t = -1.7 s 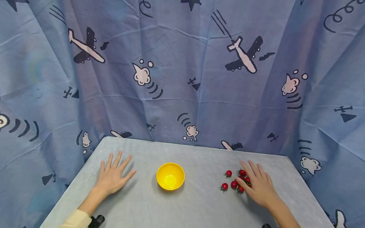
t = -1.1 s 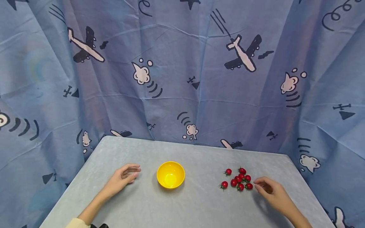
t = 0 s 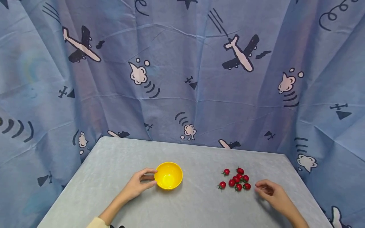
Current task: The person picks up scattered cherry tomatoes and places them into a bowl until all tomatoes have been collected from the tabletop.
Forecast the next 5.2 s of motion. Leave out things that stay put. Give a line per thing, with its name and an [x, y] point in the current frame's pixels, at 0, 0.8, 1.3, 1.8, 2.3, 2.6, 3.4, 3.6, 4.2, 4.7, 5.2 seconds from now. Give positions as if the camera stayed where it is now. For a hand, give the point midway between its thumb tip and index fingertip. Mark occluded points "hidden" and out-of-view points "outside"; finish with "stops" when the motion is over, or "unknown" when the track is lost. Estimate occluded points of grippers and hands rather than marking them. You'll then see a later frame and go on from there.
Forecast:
red cherry tomato: [247, 186] [247, 186] [247, 186] [247, 185] [246, 185] [246, 185] [251, 185] [254, 183] [244, 180] [228, 175] [212, 172]
right hand: [261, 186] [254, 184] [252, 186] [253, 187] [252, 186] [251, 185] [255, 186] [257, 184] [247, 178] [232, 175] [216, 173]

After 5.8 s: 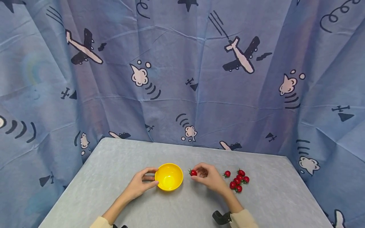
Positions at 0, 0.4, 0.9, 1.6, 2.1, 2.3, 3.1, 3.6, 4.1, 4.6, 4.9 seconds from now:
red cherry tomato: [193, 173] [185, 173] [181, 174] [165, 179] stops
right hand: [198, 174] [189, 174] [186, 175] [194, 174] [212, 176] [221, 177] [248, 187] [246, 190] [244, 189] [242, 188] [241, 187]

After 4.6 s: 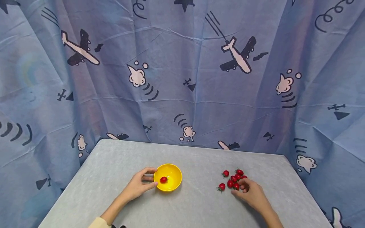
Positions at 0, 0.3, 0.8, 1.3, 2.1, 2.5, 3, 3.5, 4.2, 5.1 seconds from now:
red cherry tomato: [236, 187] [237, 187] [239, 186] [243, 184] [228, 174] [219, 171] [207, 167] [190, 168] [180, 172] [169, 182]
right hand: [240, 188] [239, 186] [242, 186] [245, 184] [232, 174] [222, 171] [210, 169] [194, 170] [183, 173] [184, 174]

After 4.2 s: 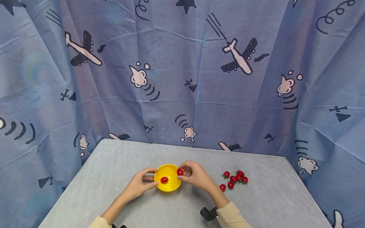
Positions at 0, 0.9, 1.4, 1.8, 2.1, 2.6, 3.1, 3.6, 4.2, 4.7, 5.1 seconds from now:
red cherry tomato: [180, 172] [170, 183] stops
right hand: [184, 174] [184, 174] [201, 174] [216, 176] [226, 177] [238, 178] [252, 178] stops

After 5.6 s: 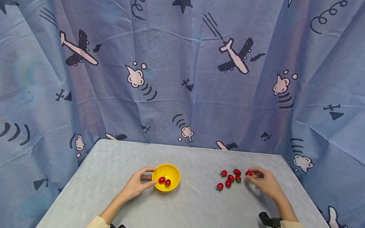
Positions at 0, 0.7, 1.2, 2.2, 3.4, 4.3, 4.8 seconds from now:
red cherry tomato: [249, 174] [235, 170] [225, 169] [201, 166] [180, 170] [171, 179] [169, 176]
right hand: [252, 174] [239, 169] [229, 169] [205, 167] [184, 170] [180, 174] [192, 172]

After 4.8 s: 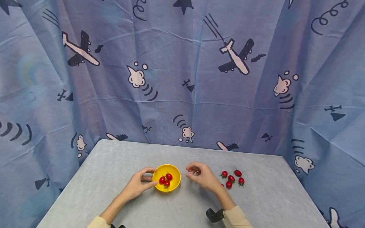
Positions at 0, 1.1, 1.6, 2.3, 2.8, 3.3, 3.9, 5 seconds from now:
red cherry tomato: [241, 181] [241, 181] [241, 181] [241, 181] [241, 180] [242, 180] [247, 176] [229, 170]
right hand: [192, 172] [232, 175] [248, 176] [248, 179] [246, 179] [246, 180] [251, 176] [233, 170]

